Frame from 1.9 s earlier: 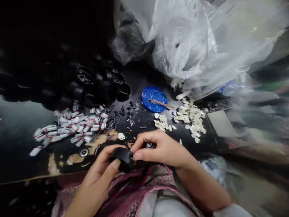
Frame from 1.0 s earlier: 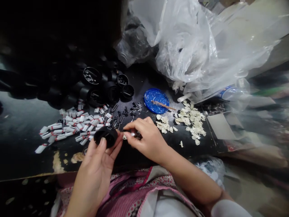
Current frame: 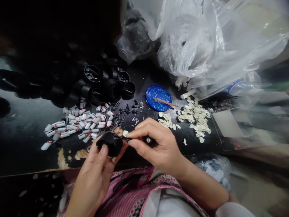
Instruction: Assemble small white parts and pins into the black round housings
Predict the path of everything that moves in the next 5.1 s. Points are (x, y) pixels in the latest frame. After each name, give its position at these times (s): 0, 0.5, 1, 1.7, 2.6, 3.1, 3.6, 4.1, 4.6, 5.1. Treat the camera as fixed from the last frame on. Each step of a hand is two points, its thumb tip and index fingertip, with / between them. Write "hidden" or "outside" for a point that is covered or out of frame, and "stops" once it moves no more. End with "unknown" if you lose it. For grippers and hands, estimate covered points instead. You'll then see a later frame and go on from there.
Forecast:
black round housing: (111, 141) (114, 147) (116, 151) (114, 149) (102, 146) (108, 145) (114, 144) (115, 134) (118, 133) (129, 137)
small red and black screwdriver: (148, 141) (143, 143) (143, 148) (137, 157) (126, 144) (132, 147) (153, 121) (146, 128) (147, 138) (138, 145)
right hand: (128, 141)/(126, 139) (123, 145)/(124, 144) (122, 154)/(125, 154) (125, 150)/(123, 152) (126, 150)/(113, 138) (128, 155)/(122, 148) (147, 123)/(145, 124) (137, 130)/(138, 131) (133, 138)/(135, 140) (134, 140)/(134, 144)

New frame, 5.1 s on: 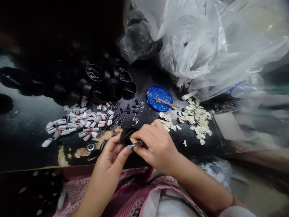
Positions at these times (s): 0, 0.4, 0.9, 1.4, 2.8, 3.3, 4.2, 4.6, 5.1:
black round housing: (129, 136) (103, 135) (110, 133) (116, 133) hidden hidden hidden hidden hidden
black round housing: (11, 77) (11, 77) (11, 77) (11, 77) (11, 77) (16, 91) (86, 141) (107, 155) (100, 144)
small red and black screwdriver: (138, 144) (141, 132) (133, 139) (131, 145) (113, 153) (122, 149) (114, 116) (128, 117) (131, 140)
flat cream plastic plate: (127, 133) (127, 133) (121, 140) (122, 137) hidden hidden hidden hidden hidden
left hand: (131, 145)/(128, 135) (103, 140)/(107, 135) (104, 137)/(111, 130) (114, 141)/(108, 135) unknown
right hand: (134, 140)/(134, 143) (134, 135)/(132, 136) (122, 142)/(123, 140) (126, 141)/(123, 141) (104, 156)/(102, 161) (110, 151)/(108, 156) (110, 118)/(107, 114) (114, 119)/(114, 120) (116, 142)/(116, 138)

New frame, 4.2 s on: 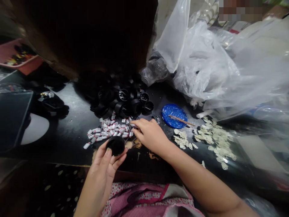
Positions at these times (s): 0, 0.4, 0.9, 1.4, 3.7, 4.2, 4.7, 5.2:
black round housing: (116, 146) (133, 160) (126, 150) (124, 156) (142, 145) (150, 141) (150, 145) (151, 161)
small red and black screwdriver: (136, 127) (149, 130) (152, 150) (150, 152) (194, 123) (181, 136) (182, 143) (175, 152)
white button with red band and spring: hidden hidden (138, 148) hidden (181, 120) (163, 135) (164, 141) (163, 161)
left hand: (111, 146)/(112, 141) (125, 163)/(125, 150) (128, 150)/(128, 143) (125, 155)/(124, 145) (146, 143)/(141, 136) (151, 141)/(152, 137) (149, 146)/(146, 138) (150, 158)/(149, 152)
right hand: (134, 129)/(131, 125) (137, 130)/(137, 131) (140, 150)/(139, 147) (138, 153)/(137, 151) (184, 120)/(185, 123) (167, 134)/(168, 137) (167, 142)/(167, 142) (163, 159)/(160, 159)

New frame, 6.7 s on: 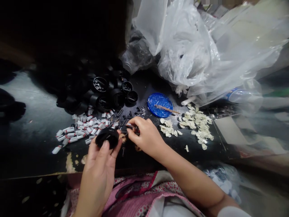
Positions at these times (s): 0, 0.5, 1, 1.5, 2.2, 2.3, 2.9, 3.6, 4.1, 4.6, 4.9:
black round housing: (107, 139) (111, 138) (118, 147) (120, 151) (119, 154) (118, 154) (112, 151) (118, 158) (118, 146) (120, 140) (119, 140)
small red and black screwdriver: (134, 128) (140, 136) (139, 141) (144, 146) (144, 152) (137, 159) (138, 150) (143, 155) (141, 126) (144, 139) (147, 142)
left hand: (108, 138)/(108, 129) (112, 138)/(113, 134) (113, 145)/(115, 137) (117, 147)/(117, 142) (119, 149)/(120, 141) (119, 148)/(120, 141) (112, 146)/(113, 140) (114, 160)/(117, 148) (119, 146)/(118, 138) (121, 139)/(122, 135) (121, 143)/(118, 134)
right hand: (128, 131)/(127, 129) (130, 136)/(126, 134) (127, 144)/(126, 142) (129, 148)/(129, 147) (129, 156)/(129, 153) (132, 153)/(127, 153) (132, 156)/(123, 153) (132, 164)/(133, 167) (141, 128)/(141, 128) (134, 140)/(136, 141) (135, 142)/(136, 144)

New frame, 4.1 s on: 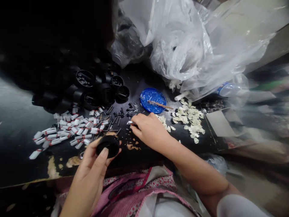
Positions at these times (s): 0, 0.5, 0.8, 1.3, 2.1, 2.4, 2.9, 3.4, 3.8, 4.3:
black round housing: (107, 146) (108, 140) (107, 140) (120, 139) (123, 140) (122, 139) (117, 137) (117, 136) (111, 137) (110, 136)
small red and black screwdriver: (133, 124) (135, 137) (137, 140) (128, 148) (162, 116) (153, 125) (136, 138) (144, 135) (141, 141) (132, 152)
flat cream plastic plate: hidden hidden hidden hidden (156, 116) (141, 130) (139, 133) (138, 136) (123, 143) (122, 145)
small metal spring clip: hidden (122, 138) (122, 142) (120, 140) (121, 138) (121, 138) (115, 136) (116, 136) (112, 137) (110, 136)
left hand: (108, 146)/(107, 138) (109, 139)/(111, 134) (109, 143)/(107, 134) (120, 146)/(118, 138) (119, 143)/(118, 133) (119, 142)/(119, 133) (113, 139)/(114, 133) (113, 140)/(115, 133) (109, 139)/(114, 131) (109, 141)/(112, 135)
right hand: (133, 125)/(133, 126) (125, 139)/(126, 140) (125, 141)/(126, 143) (127, 142)/(125, 146) (159, 115)/(160, 119) (150, 124)/(149, 124) (135, 141)/(131, 134) (137, 136)/(138, 136) (132, 141)/(128, 141) (125, 148)/(124, 149)

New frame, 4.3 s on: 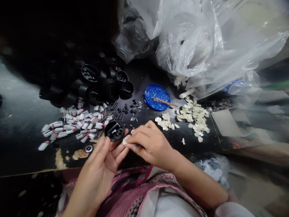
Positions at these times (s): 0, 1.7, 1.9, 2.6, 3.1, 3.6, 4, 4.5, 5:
black round housing: hidden hidden hidden (76, 111) (76, 125) (84, 141) (77, 142) (81, 139) (74, 137)
small red and black screwdriver: (136, 147) (122, 140) (130, 138) (115, 135) (117, 132) (115, 121) (112, 119) (109, 137) hidden
left hand: (113, 136)/(116, 131) (5, 187)/(1, 170) (63, 115)/(61, 101) (73, 125)/(71, 118) (75, 133)/(63, 110) (79, 143)/(81, 132) (76, 141)/(75, 129) (79, 139)/(83, 134) (74, 137)/(78, 128)
right hand: (129, 143)/(127, 144) (115, 150)/(101, 145) (126, 146)/(109, 139) (99, 139)/(91, 132) (93, 139)/(96, 128) (106, 125)/(107, 123) (110, 121)/(112, 121) (104, 135)/(102, 135) (105, 120)/(105, 118)

